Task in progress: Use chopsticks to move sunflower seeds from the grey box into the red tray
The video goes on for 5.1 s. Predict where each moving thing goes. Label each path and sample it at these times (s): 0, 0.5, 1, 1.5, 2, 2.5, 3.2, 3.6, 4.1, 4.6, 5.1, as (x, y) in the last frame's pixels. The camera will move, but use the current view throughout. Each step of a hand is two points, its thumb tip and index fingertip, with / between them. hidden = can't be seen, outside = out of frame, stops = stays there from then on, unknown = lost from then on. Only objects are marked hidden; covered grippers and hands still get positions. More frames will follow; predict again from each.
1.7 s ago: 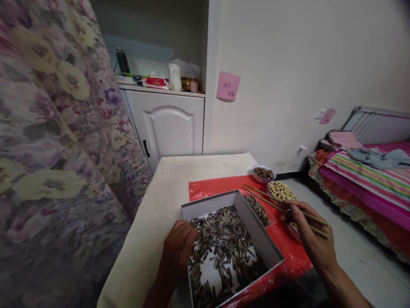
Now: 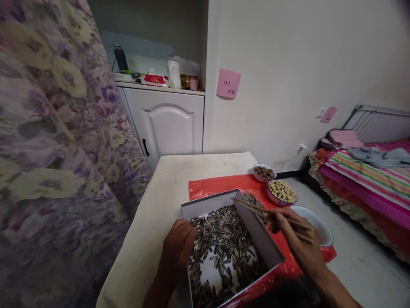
pair of wooden chopsticks: (273, 216) (255, 220) (263, 219) (288, 208) (258, 225) (248, 225) (253, 226) (253, 225) (293, 212) (267, 220) (251, 222)
right hand: (277, 215)/(271, 214) (253, 215)/(251, 220) (263, 214)/(259, 218) (295, 207)/(291, 207) (261, 222)/(256, 224) (250, 221)/(248, 225) (255, 222)/(252, 226) (254, 222)/(252, 226) (302, 212)/(294, 209) (270, 218)/(264, 217) (251, 220)/(248, 221)

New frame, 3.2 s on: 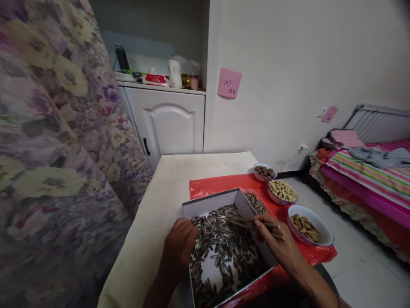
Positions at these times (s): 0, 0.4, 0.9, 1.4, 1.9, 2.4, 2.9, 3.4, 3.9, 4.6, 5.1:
pair of wooden chopsticks: (254, 225) (253, 224) (293, 211) (267, 219) (251, 221) (275, 214) (287, 211) (248, 221) (246, 224) (256, 223) (295, 214)
right hand: (255, 221)/(252, 225) (254, 221)/(252, 225) (302, 211)/(294, 208) (271, 217)/(264, 216) (251, 219)/(248, 220) (282, 213)/(276, 212) (296, 212)/(289, 209) (248, 217)/(244, 217) (246, 218)/(242, 221) (257, 218)/(250, 220) (303, 214)/(293, 210)

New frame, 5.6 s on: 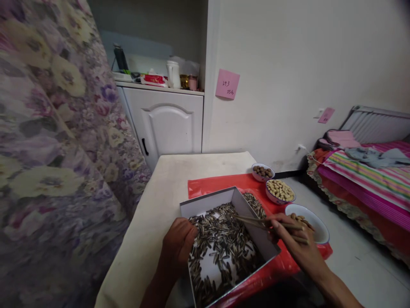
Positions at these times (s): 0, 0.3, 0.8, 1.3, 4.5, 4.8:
pair of wooden chopsticks: (270, 225) (260, 228) (258, 225) (255, 223) (301, 209) (278, 222)
right hand: (273, 222)/(266, 220) (264, 226)/(257, 225) (262, 224)/(256, 224) (255, 220)/(251, 222) (302, 208)/(301, 215) (281, 221)/(281, 230)

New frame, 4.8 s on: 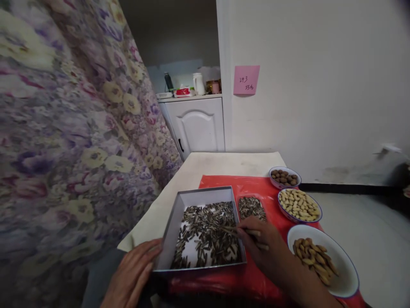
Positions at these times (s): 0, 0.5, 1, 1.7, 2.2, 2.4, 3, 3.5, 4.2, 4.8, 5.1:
pair of wooden chopsticks: (238, 231) (241, 241) (242, 241) (243, 242) (244, 242) (239, 244) (245, 237) (240, 238) (300, 223) (232, 232) (232, 233)
left hand: (152, 268)/(161, 251) (129, 265)/(133, 259) (134, 252)/(135, 250) stops
right hand: (240, 231)/(238, 240) (240, 238)/(237, 247) (239, 237)/(238, 247) (241, 238)/(240, 250) (240, 239)/(238, 249) (237, 241)/(234, 250) (243, 234)/(240, 244) (237, 236)/(234, 243) (293, 222)/(287, 219) (239, 235)/(232, 241) (235, 234)/(231, 242)

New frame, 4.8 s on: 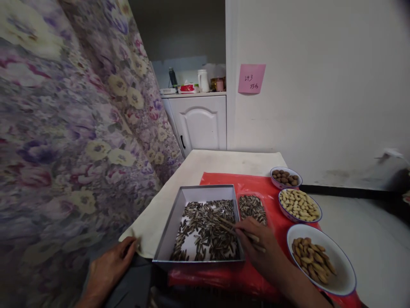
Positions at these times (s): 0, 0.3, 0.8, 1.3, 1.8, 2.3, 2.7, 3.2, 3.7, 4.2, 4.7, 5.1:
pair of wooden chopsticks: (233, 228) (233, 228) (244, 226) (286, 219) (280, 225) (241, 233) (241, 229) (302, 218) (278, 231) (245, 239) (244, 238) (268, 229)
right hand: (239, 230)/(233, 236) (235, 229)/(232, 237) (244, 224)/(239, 233) (286, 217)/(278, 215) (277, 223)/(270, 224) (239, 231)/(237, 240) (244, 226)/(242, 236) (297, 212)/(290, 210) (273, 226)/(267, 230) (245, 239)/(243, 252) (242, 235)/(239, 245) (269, 227)/(264, 233)

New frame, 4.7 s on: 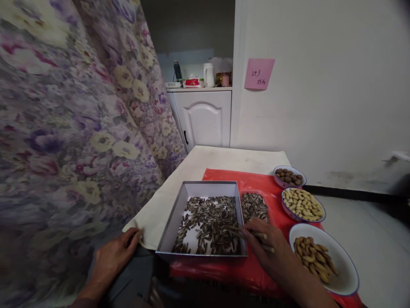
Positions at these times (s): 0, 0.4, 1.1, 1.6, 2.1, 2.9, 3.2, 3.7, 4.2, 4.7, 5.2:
pair of wooden chopsticks: (247, 234) (273, 226) (260, 235) (243, 231) (244, 232) (247, 232) (246, 231) (244, 229) (262, 225) (245, 231) (251, 227)
right hand: (245, 231)/(242, 240) (274, 224)/(269, 230) (257, 231)/(253, 242) (244, 232)/(242, 245) (244, 231)/(241, 241) (244, 230)/(241, 240) (244, 229)/(240, 237) (244, 227)/(240, 235) (259, 222)/(255, 230) (244, 230)/(240, 238) (250, 225)/(246, 234)

